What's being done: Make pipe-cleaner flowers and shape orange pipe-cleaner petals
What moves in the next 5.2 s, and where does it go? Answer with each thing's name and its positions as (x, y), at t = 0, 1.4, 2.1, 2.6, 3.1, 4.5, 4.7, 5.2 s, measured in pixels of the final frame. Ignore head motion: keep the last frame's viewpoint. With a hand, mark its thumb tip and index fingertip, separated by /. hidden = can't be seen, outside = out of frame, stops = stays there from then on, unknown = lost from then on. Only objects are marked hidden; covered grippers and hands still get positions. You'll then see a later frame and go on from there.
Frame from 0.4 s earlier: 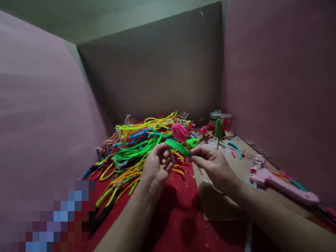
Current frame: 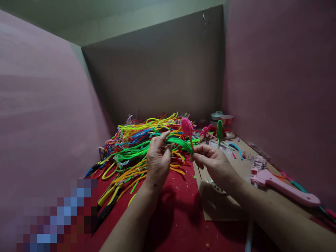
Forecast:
pink pipe-cleaner tulip bud with green leaf: (187, 132) (200, 126) (202, 129) (200, 129) (199, 129) (201, 127) (203, 126) (202, 124)
left hand: (171, 145)/(170, 133) (189, 156)/(192, 158) (88, 199)/(80, 191) (81, 208)/(61, 207) (84, 205)/(67, 203) unknown
right hand: (192, 155)/(192, 154) (196, 150)/(196, 142) (192, 157)/(193, 151) (193, 158)/(194, 156) (193, 158)/(194, 155) (194, 156)/(194, 151) (195, 156)/(197, 148) (197, 150)/(197, 150)

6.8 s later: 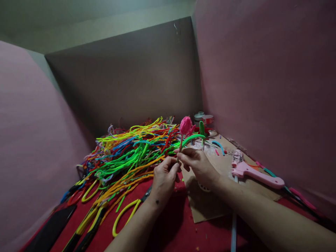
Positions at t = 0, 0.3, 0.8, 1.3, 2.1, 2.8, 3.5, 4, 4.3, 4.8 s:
pink pipe-cleaner tulip bud with green leaf: (185, 131) (188, 133) (190, 137) (187, 135) (182, 133) (185, 134) stops
right hand: (178, 154)/(177, 157) (185, 146)/(183, 154) (182, 151)/(182, 158) (181, 153)/(184, 159) (181, 152)/(184, 159) (184, 149)/(185, 156) (194, 137)/(192, 145) (197, 132)/(196, 140) (195, 134)/(195, 140) (190, 138)/(192, 141)

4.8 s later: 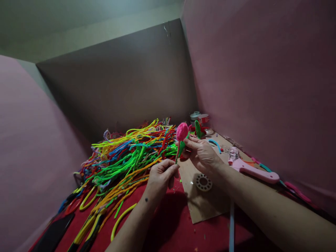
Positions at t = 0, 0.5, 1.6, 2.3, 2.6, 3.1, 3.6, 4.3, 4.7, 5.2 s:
pink pipe-cleaner tulip bud with green leaf: (182, 136) (180, 135) (174, 135) (161, 136) (157, 135) (142, 134) (141, 139) (148, 132) (153, 132) (152, 128)
red pipe-cleaner flower with green leaf: (198, 130) (198, 130) (198, 130) (198, 130) (199, 128) (183, 118) (173, 134) (171, 141) (168, 142) (164, 143)
left hand: (179, 165)/(178, 173) (178, 164)/(177, 171) (179, 165)/(177, 173) (175, 162)/(177, 167) (171, 161)/(173, 166) (164, 156)/(163, 159) (167, 157)/(169, 160) (172, 161)/(172, 161) (174, 162)/(174, 165) (172, 162)/(172, 165)
right hand: (184, 139)/(186, 142) (190, 135)/(187, 139) (187, 145)/(180, 142) (197, 140)/(200, 142) (199, 136)/(202, 134) (179, 140)/(181, 145) (175, 155)/(176, 161) (168, 164)/(177, 169) unknown

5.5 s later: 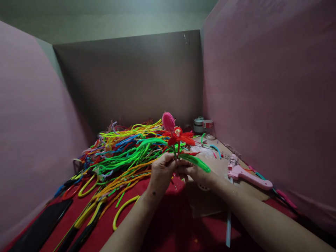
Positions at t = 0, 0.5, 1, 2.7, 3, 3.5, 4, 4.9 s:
pink pipe-cleaner tulip bud with green leaf: (169, 124) (169, 122) (171, 127) (150, 126) (148, 126) (150, 126) (160, 127) (155, 127)
red pipe-cleaner flower with green leaf: (178, 140) (179, 139) (180, 141) (161, 135) (158, 135) (160, 135) (170, 138) (165, 135)
pink open-petal pipe-cleaner flower: hidden hidden hidden hidden (211, 116) (214, 128) (197, 133) (211, 132)
left hand: (181, 161)/(180, 162) (181, 161)/(180, 161) (182, 162)/(182, 163) (175, 157)/(170, 163) (174, 155)/(169, 165) (174, 156)/(172, 163) (180, 162)/(178, 167) (177, 157)/(171, 164)

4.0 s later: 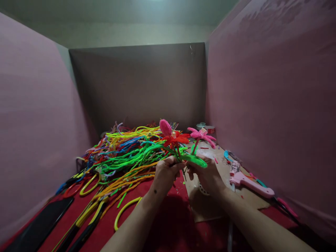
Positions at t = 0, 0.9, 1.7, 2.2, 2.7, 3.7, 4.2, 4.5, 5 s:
pink pipe-cleaner tulip bud with green leaf: (166, 130) (161, 130) (185, 133) (190, 135) (189, 134) (194, 131) (196, 128) (200, 124) (199, 125)
red pipe-cleaner flower with green leaf: (175, 141) (171, 138) (179, 143) (183, 146) (180, 146) (186, 150) (186, 144) (190, 137) (191, 136)
pink open-petal pipe-cleaner flower: (201, 137) (215, 137) (207, 146) (210, 148) (212, 151) (216, 152) (216, 144) (216, 139) (215, 139)
left hand: (184, 165)/(182, 170) (181, 159)/(175, 166) (190, 167)/(186, 172) (186, 170)/(186, 172) (185, 168)/(183, 171) (184, 166)/(184, 172) (186, 166)/(181, 166) (192, 170)/(183, 156) (191, 168)/(192, 170)
right hand: (189, 160)/(187, 163) (197, 157)/(196, 161) (189, 164)/(189, 167) (190, 164)/(188, 170) (189, 169)/(183, 175) (191, 167)/(186, 166) (190, 165)/(184, 163) (192, 160)/(187, 161) (192, 160)/(189, 158)

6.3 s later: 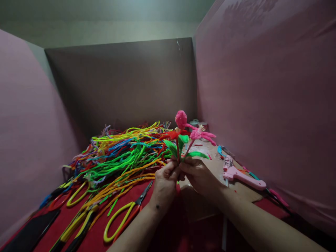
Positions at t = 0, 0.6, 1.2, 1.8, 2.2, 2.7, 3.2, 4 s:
pink pipe-cleaner tulip bud with green leaf: (181, 122) (164, 119) (151, 126) (150, 125) (150, 123) (150, 122) (169, 121) (169, 118)
red pipe-cleaner flower with green leaf: (174, 136) (158, 132) (150, 135) (149, 135) (150, 134) (149, 135) (164, 135) (163, 132)
pink open-petal pipe-cleaner flower: (198, 135) (181, 127) (163, 124) (163, 123) (165, 123) (166, 123) (187, 128) (189, 127)
white perforated plastic ring: hidden (198, 184) (182, 163) (179, 164) (182, 165) (182, 158) hidden hidden
left hand: (182, 167)/(183, 175) (174, 161)/(176, 168) (169, 158)/(174, 157) (169, 158)/(171, 160) (171, 158)/(173, 161) (171, 159)/(174, 163) (181, 165)/(181, 171) (181, 164)/(183, 169)
right hand: (179, 166)/(175, 169) (200, 191)/(189, 175) (179, 167)/(175, 164) (176, 171)/(175, 160) (180, 169)/(175, 166) (182, 159)/(181, 164) stops

